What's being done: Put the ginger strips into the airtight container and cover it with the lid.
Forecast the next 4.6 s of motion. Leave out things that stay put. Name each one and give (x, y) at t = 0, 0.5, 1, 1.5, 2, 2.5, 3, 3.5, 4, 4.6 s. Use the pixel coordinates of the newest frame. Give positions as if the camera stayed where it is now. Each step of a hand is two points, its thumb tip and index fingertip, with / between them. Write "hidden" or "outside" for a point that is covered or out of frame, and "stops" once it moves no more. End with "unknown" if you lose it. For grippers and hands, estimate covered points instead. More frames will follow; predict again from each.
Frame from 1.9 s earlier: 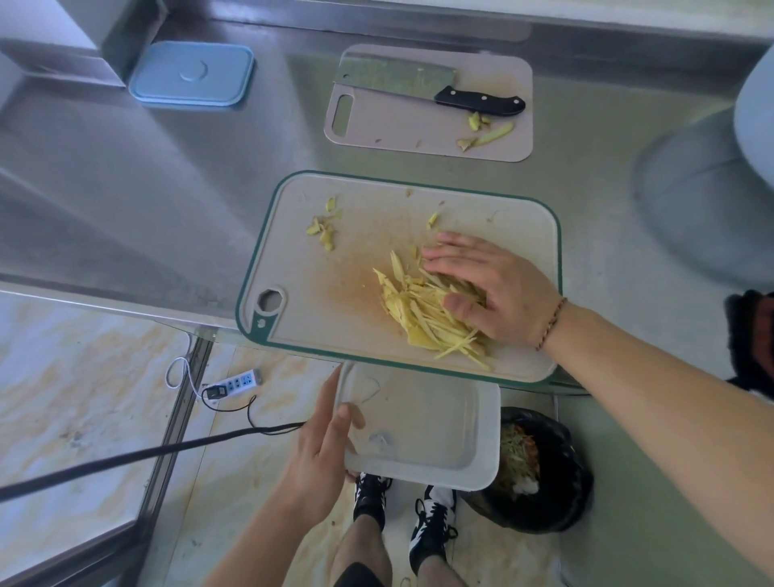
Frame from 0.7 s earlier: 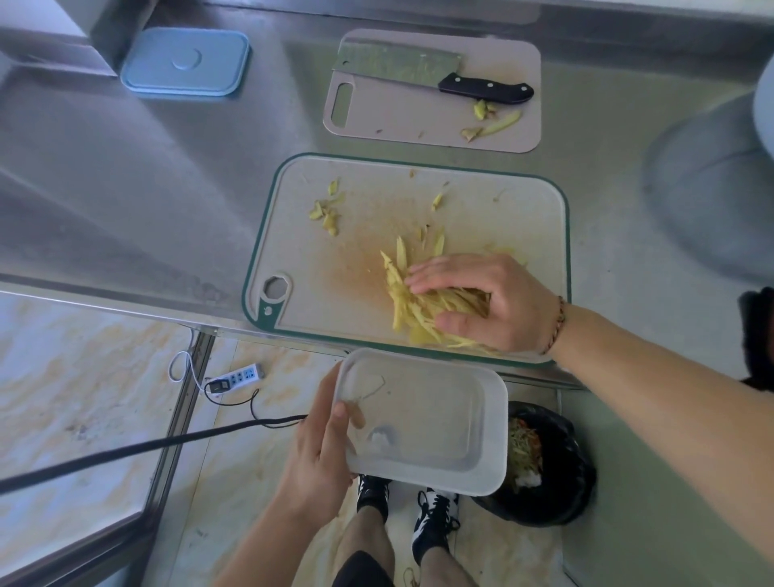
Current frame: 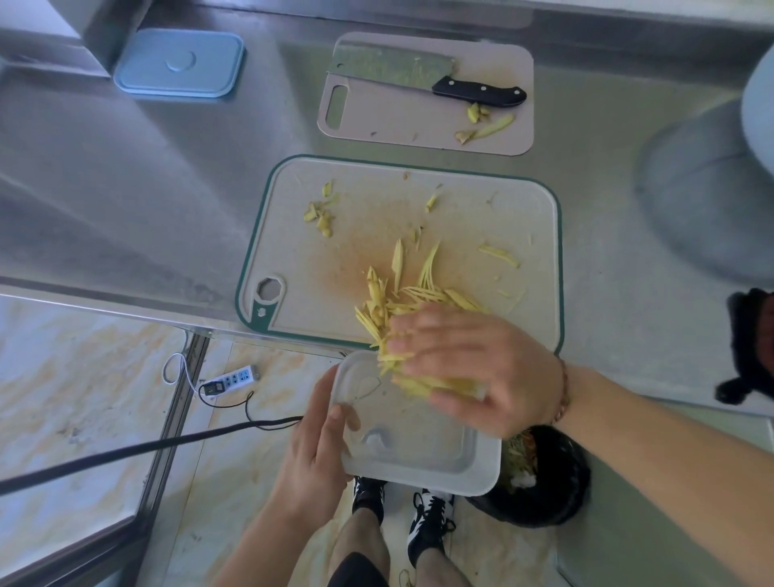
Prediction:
clear plastic container: (416, 425) (417, 423) (418, 424) (400, 421) stops
pile of ginger strips: (417, 335) (426, 350) (412, 427) (402, 410) (400, 413) (400, 410) (398, 413) (405, 410) (393, 418) (398, 418)
left hand: (341, 403)/(355, 363) (341, 403)/(356, 366) (343, 406)/(359, 368) (325, 407)/(340, 366) (323, 400)/(340, 360) (322, 400)/(338, 361) (327, 401)/(341, 360) (329, 404)/(345, 362) (331, 404)/(347, 366) (328, 414)/(343, 373)
right hand: (423, 372)/(403, 351) (445, 250)/(431, 250) (393, 390)/(386, 403) (428, 184)/(414, 173) (386, 349)/(366, 342) (412, 270)/(384, 269) (444, 357)/(423, 359) (402, 220)/(411, 219) (402, 387)/(388, 383) (397, 316)/(388, 313)

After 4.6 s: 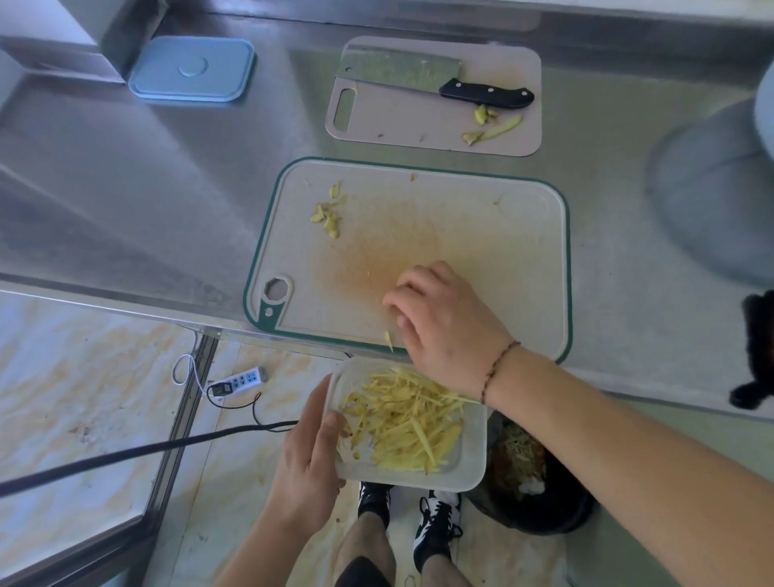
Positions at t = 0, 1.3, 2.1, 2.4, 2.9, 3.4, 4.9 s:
clear plastic container: (408, 424) (425, 424) (430, 425) (426, 426) (423, 424) (435, 428) (110, 92)
pile of ginger strips: (404, 419) (418, 420) (416, 420) (424, 418) (423, 417) (427, 420) (134, 118)
left hand: (335, 413)/(349, 373) (349, 407)/(351, 366) (352, 405)/(359, 367) (350, 414)/(348, 371) (345, 408)/(352, 367) (360, 412)/(370, 373) (60, 110)/(92, 127)
right hand: (404, 317)/(395, 313) (419, 360)/(429, 359) (467, 465)/(431, 413) (433, 352)/(421, 299) (459, 390)/(439, 352) (484, 462)/(455, 430) (192, 118)/(197, 108)

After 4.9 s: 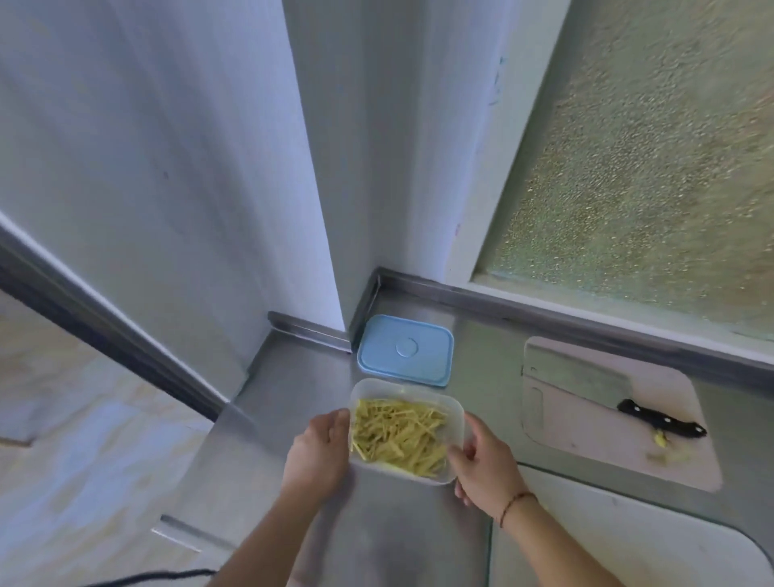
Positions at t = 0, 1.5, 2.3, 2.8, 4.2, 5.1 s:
clear plastic container: (405, 431) (398, 466) hidden hidden hidden hidden
light blue lid: (406, 349) (405, 417) (402, 432) stops
pile of ginger strips: (400, 433) (391, 466) hidden hidden hidden hidden
left hand: (338, 411)/(354, 422) (349, 423)/(352, 379) (343, 428)/(338, 399) (356, 382)/(362, 387) (360, 384)/(368, 387) (357, 413)/(333, 389)
right hand: (448, 441)/(446, 427) (453, 433)/(457, 391) (452, 438)/(462, 412) (456, 387)/(457, 406) (451, 399)/(442, 407) (450, 440)/(466, 436)

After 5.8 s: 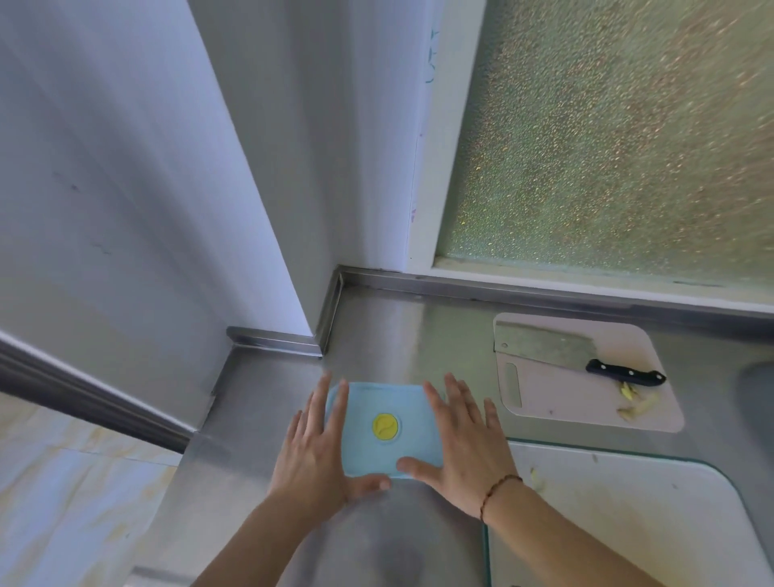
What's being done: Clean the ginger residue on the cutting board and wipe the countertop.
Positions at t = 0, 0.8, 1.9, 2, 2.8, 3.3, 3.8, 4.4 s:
light blue lid: (386, 428) (376, 319) stops
black-handled cleaver: (573, 355) (573, 355) (573, 355) (573, 355) (595, 347) (699, 392) (656, 395) (714, 491)
ginger offcuts with a long slice: (634, 402) (634, 402) (634, 402) (634, 402) (634, 402) (634, 402) (637, 400) (679, 508)
left hand: (398, 481)/(342, 379) (359, 344)/(342, 312) (623, 451)/(608, 432) (633, 443)/(619, 421) (621, 446)/(616, 424) (633, 407)/(563, 374) (693, 401)/(606, 368) (709, 527)/(667, 463)
right hand: (399, 456)/(431, 377) (392, 346)/(410, 315) (656, 420)/(650, 401) (664, 411)/(654, 390) (662, 372)/(645, 363) (750, 438)/(743, 450) (700, 431)/(698, 445) outside/(763, 522)

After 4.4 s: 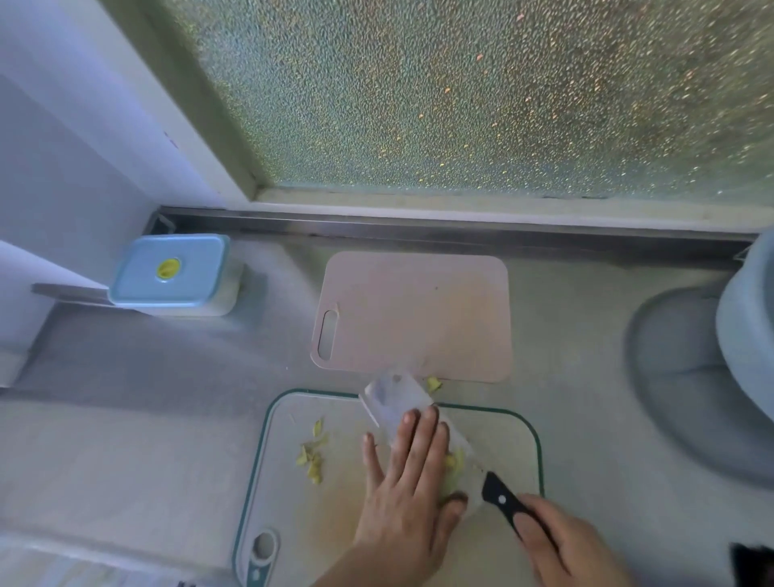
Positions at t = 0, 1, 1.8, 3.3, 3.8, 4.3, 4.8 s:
green-rimmed white cutting board: (393, 500) (393, 500) (393, 500) (392, 533) outside outside outside
black-handled cleaver: (452, 458) (488, 453) (459, 307) (452, 314) stops
ginger offcuts with a long slice: (451, 466) (416, 534) stops
left hand: (460, 490)/(439, 421) (422, 512)/(428, 478) (428, 393)/(440, 376) (258, 478)/(260, 459) (339, 537)/(335, 483) outside outside
right hand: (505, 512)/(498, 492) (555, 521)/(542, 499) (493, 331)/(504, 337) (555, 558)/(552, 554) outside outside outside

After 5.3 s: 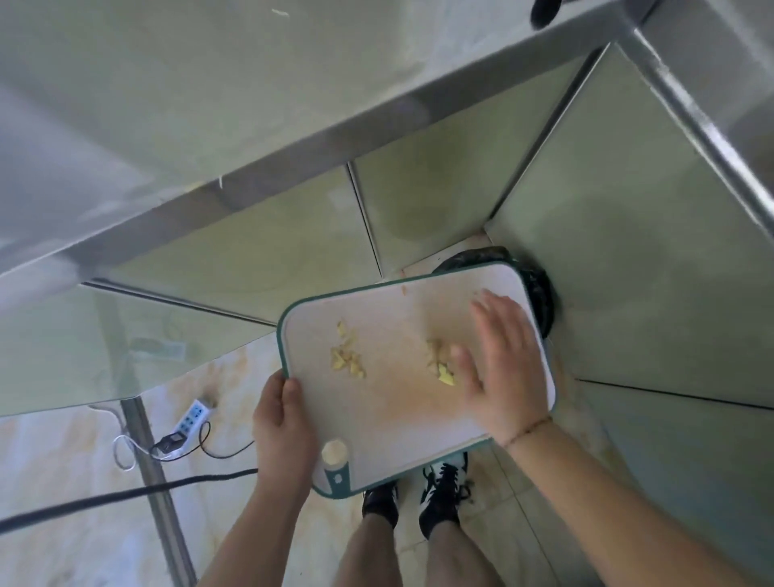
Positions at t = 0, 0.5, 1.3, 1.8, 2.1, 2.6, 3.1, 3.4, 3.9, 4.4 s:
green-rimmed white cutting board: (414, 375) (419, 352) (408, 346) (402, 345) (410, 343) (401, 348) (410, 344) (398, 344) (403, 330) (400, 328)
small ginger bits: (347, 356) (374, 318) hidden hidden hidden hidden hidden hidden hidden hidden
left hand: (287, 383)/(311, 386) (325, 371)/(333, 350) (323, 359)/(346, 356) (330, 355)/(348, 348) (336, 358)/(354, 348) (322, 359)/(345, 357) (332, 356)/(351, 351) (322, 355)/(346, 359) (330, 346)/(352, 344) (323, 347)/(345, 350)
right hand: (460, 338)/(474, 301) (337, 382)/(327, 336) (455, 325)/(443, 301) (390, 317)/(384, 306) (365, 369)/(358, 330) (469, 319)/(484, 301) (371, 366)/(365, 326) (465, 330)/(475, 307) (405, 400)/(395, 371) (494, 371)/(486, 338)

